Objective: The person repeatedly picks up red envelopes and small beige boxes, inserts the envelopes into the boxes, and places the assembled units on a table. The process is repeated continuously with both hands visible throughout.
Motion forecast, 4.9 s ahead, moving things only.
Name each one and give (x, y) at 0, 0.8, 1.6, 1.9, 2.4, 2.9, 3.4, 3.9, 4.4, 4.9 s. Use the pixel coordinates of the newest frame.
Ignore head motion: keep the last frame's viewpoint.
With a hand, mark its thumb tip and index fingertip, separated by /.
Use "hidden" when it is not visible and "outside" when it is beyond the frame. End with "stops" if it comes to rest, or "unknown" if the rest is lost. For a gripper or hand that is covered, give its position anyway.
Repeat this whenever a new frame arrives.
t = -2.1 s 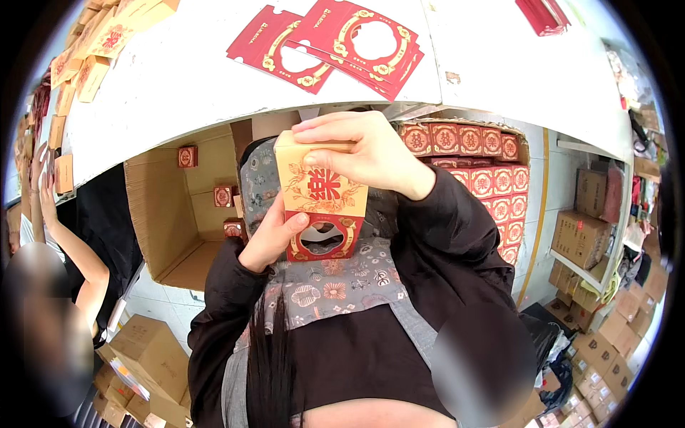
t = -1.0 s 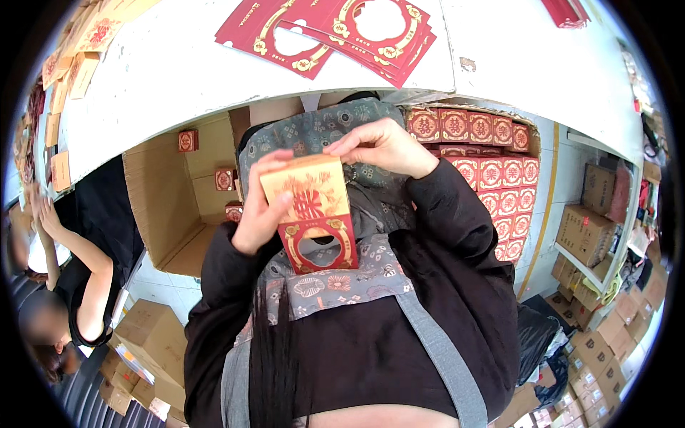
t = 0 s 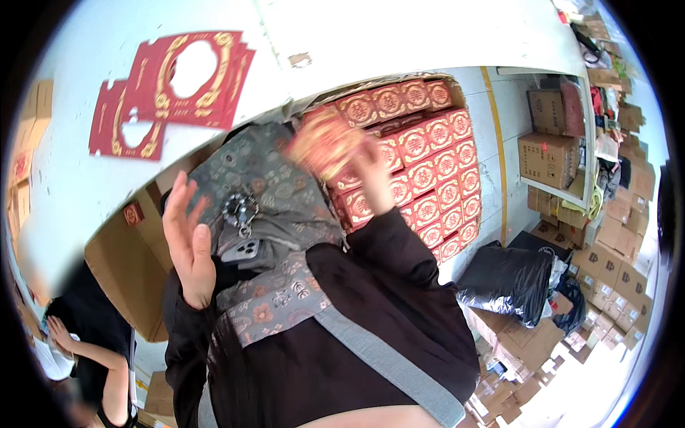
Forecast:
beige printed box: (324, 142) hidden (445, 98) stops
red window sleeve: (324, 146) hidden (445, 98) stops
beige printed box: hidden hidden hidden hidden hidden (83, 230) (135, 216) (222, 226) (194, 229) (218, 245)
red window sleeve: hidden (121, 122) (98, 191) (81, 275) (95, 291) (113, 312) (194, 294) (220, 292) (229, 278) (237, 286)
beige printed box: hidden (36, 123) (36, 123) (36, 123) (52, 109) (48, 150) stops
left hand: (202, 224)/(183, 184) (141, 100)/(87, 90) (118, 218)/(53, 219) (97, 320)/(87, 286) (90, 314)/(82, 291) (97, 315)/(81, 243) (176, 279)/(129, 219) (225, 293)/(162, 214) (200, 260)/(185, 224) (197, 249)/(185, 232)
right hand: (349, 153)/(356, 141) (418, 90)/(429, 80) (118, 158)/(118, 149) (82, 272)/(82, 234) unknown

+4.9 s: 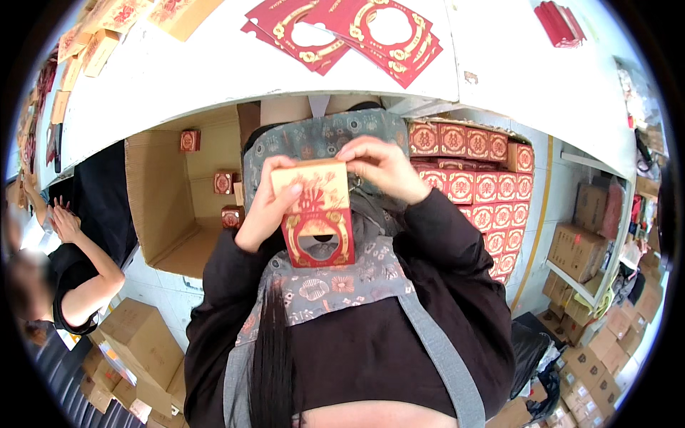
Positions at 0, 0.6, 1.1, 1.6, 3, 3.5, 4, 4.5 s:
beige printed box: (311, 193) (320, 235) (474, 146) (497, 151) hidden hidden (506, 154) (506, 154)
red window sleeve: (319, 236) (319, 244) (473, 147) (497, 151) hidden hidden (506, 154) (506, 154)
beige printed box: (185, 13) (185, 13) (185, 13) (185, 13) (169, 14) (227, 133) (312, 151) (325, 167)
red window sleeve: hidden hidden hidden (306, 19) (178, 181) (235, 200) (323, 227) (323, 233)
left hand: (297, 184)/(290, 164) (294, 218)/(300, 214) (340, 166)/(345, 138) (339, 55)/(335, 19) (181, 197)/(165, 166) (218, 202)/(233, 149) (301, 193)/(308, 162) (298, 196)/(307, 172)
right hand: (349, 166)/(338, 156) (355, 217)/(351, 209) (493, 153)/(494, 159) (486, 150)/(500, 138) (164, 18)/outside (274, 160)/(207, 127) (338, 161)/(363, 91) (340, 171)/(357, 132)

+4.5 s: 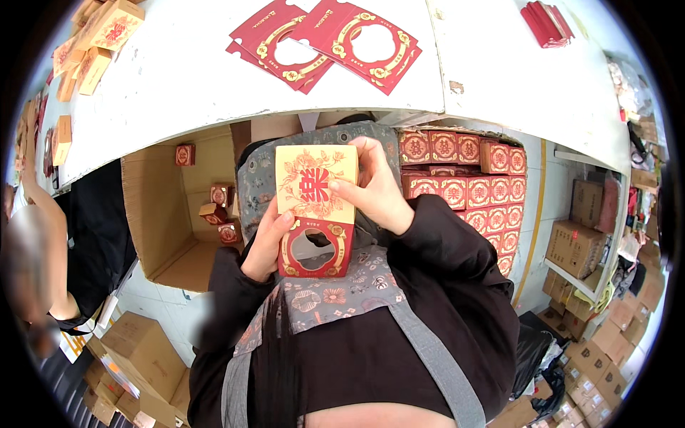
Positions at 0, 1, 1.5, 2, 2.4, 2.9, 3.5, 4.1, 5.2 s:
beige printed box: (316, 183) (324, 201) (316, 221) (337, 244) (471, 161) (476, 158) stops
red window sleeve: (316, 247) (327, 250) (325, 256) (338, 253) (471, 161) (476, 158) stops
beige printed box: (118, 26) (118, 26) (118, 26) (118, 26) (118, 26) (118, 26) (118, 26) (108, 70) (376, 160)
red window sleeve: (362, 43) (362, 43) (362, 43) (362, 43) (362, 43) (372, 34) (190, 215) (194, 198) (344, 224)
left hand: (291, 211)/(300, 187) (310, 201)/(311, 174) (298, 215)/(301, 204) (307, 230)/(315, 222) (327, 111)/(339, 90) (349, 27)/outside (184, 263)/(179, 220) (175, 207)/(168, 181) (331, 225)/(321, 181)
right hand: (331, 186)/(347, 146) (359, 181)/(347, 172) (347, 202)/(336, 193) (346, 242)/(357, 224) (484, 168)/(494, 174) (401, 153)/(417, 137) (197, 203)/(204, 186) (101, 75)/(115, 37) (392, 165)/(402, 109)

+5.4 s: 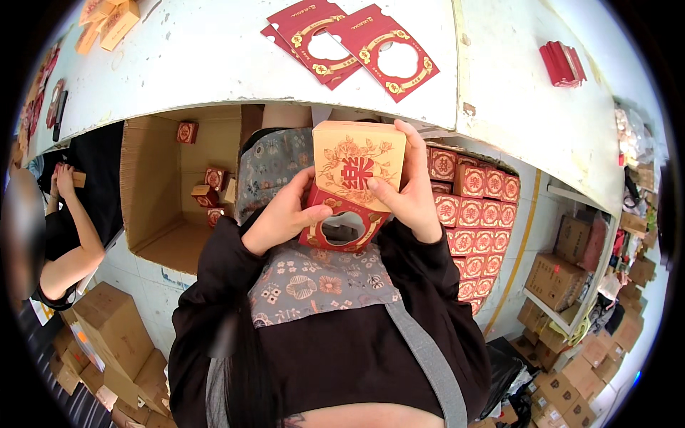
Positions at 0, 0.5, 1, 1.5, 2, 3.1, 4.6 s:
beige printed box: (359, 165) (340, 179) (326, 185) (323, 207) (319, 236) (448, 178) (448, 178)
red window sleeve: (342, 223) (324, 235) (321, 239) (323, 241) (319, 247) (448, 178) (448, 178)
beige printed box: (119, 26) (119, 26) (119, 26) (119, 26) (119, 26) (119, 26) (140, 32)
red window sleeve: (386, 53) (386, 53) (386, 53) (386, 53) (386, 53) (392, 63) (171, 135)
left hand: (331, 209)/(327, 171) (312, 209)/(320, 184) (317, 189)/(303, 141) (310, 205)/(309, 184) (305, 230)/(308, 219) (392, 45)/outside (132, 146)/(150, 123)
right hand: (368, 179)/(398, 121) (351, 184)/(372, 146) (356, 176)/(351, 153) (364, 186)/(354, 180) (354, 219)/(346, 214) (424, 178)/(441, 164) (117, 47)/(122, 23)

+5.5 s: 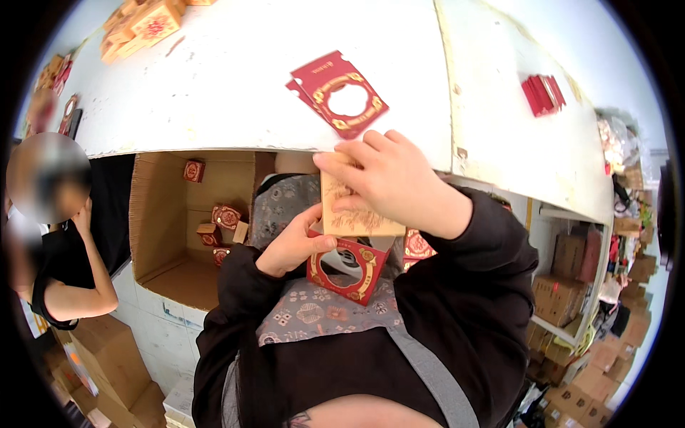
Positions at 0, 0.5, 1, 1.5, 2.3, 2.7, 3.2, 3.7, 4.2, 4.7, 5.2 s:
beige printed box: (360, 198) (395, 218) (390, 219) (374, 219) (344, 250) (373, 247) (414, 210) (433, 204) hidden hidden hidden
red window sleeve: (347, 267) (345, 278) (349, 275) (358, 281) (341, 279) (372, 249) (414, 210) (433, 204) hidden hidden hidden
red window sleeve: (340, 94) (340, 94) (340, 94) (340, 94) (340, 94) (340, 94) (340, 94) (341, 90) (333, 160) (139, 114) (81, 66)
left hand: (335, 238)/(341, 205) (339, 237)/(340, 209) (346, 254)/(347, 227) (358, 260)/(352, 228) (328, 241)/(332, 230) (336, 238)/(340, 214) (335, 195)/(336, 169) (334, 85)/(315, 32) (311, 202)/(322, 158) (126, 103)/(132, 91) (92, 65)/(99, 62)
right hand: (345, 205)/(327, 156) (396, 230)/(423, 179) (394, 223)/(407, 181) (384, 227)/(399, 188) (376, 238)/(362, 234) (390, 256)/(400, 239) (398, 218)/(426, 210) (423, 207)/(440, 197) (337, 197)/(329, 123) (291, 36)/(288, 46) outside

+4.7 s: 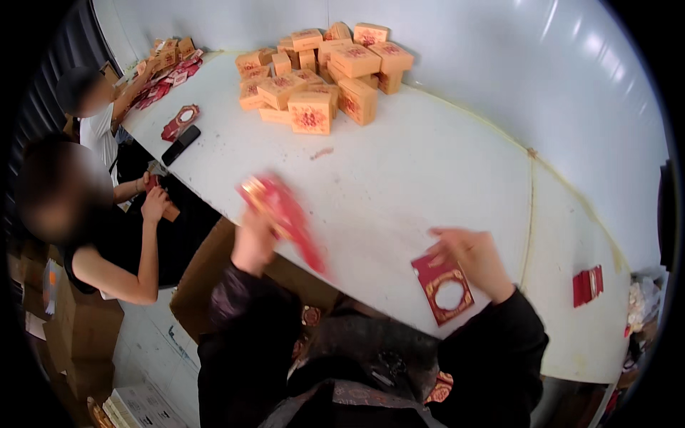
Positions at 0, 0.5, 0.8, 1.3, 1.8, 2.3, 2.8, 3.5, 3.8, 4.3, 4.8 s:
red window sleeve: (280, 219) (212, 89) (264, 77) (288, 131) (284, 271) (404, 352) (385, 386) (378, 395) (383, 401) (384, 406) (374, 406)
beige printed box: (310, 112) (310, 112) (313, 121) (385, 179) (435, 212) (466, 352) (436, 371) (418, 393) (437, 403) (429, 393) (406, 391)
bunch of beige printed boxes: (334, 80) (334, 80) (331, 87) (364, 135) (349, 227) stops
left hand: (274, 203)/(281, 192) (222, 97)/(229, 98) (265, 97)/(266, 97) (287, 149)/(297, 152) (281, 282)/(253, 254) (403, 362)/(409, 327) (386, 389)/(395, 362) (383, 400)/(382, 374) (382, 407)/(388, 380) (386, 410)/(391, 378) (379, 391)/(385, 373)
right hand: (439, 241)/(429, 240) (434, 69)/(440, 76) (393, 66)/(381, 70) (433, 123)/(433, 119) (436, 213)/(435, 177) (481, 345)/(485, 323) (445, 368)/(447, 350) (422, 407)/(441, 363) (446, 403)/(451, 368) (429, 388)/(432, 360) (412, 373)/(416, 353)

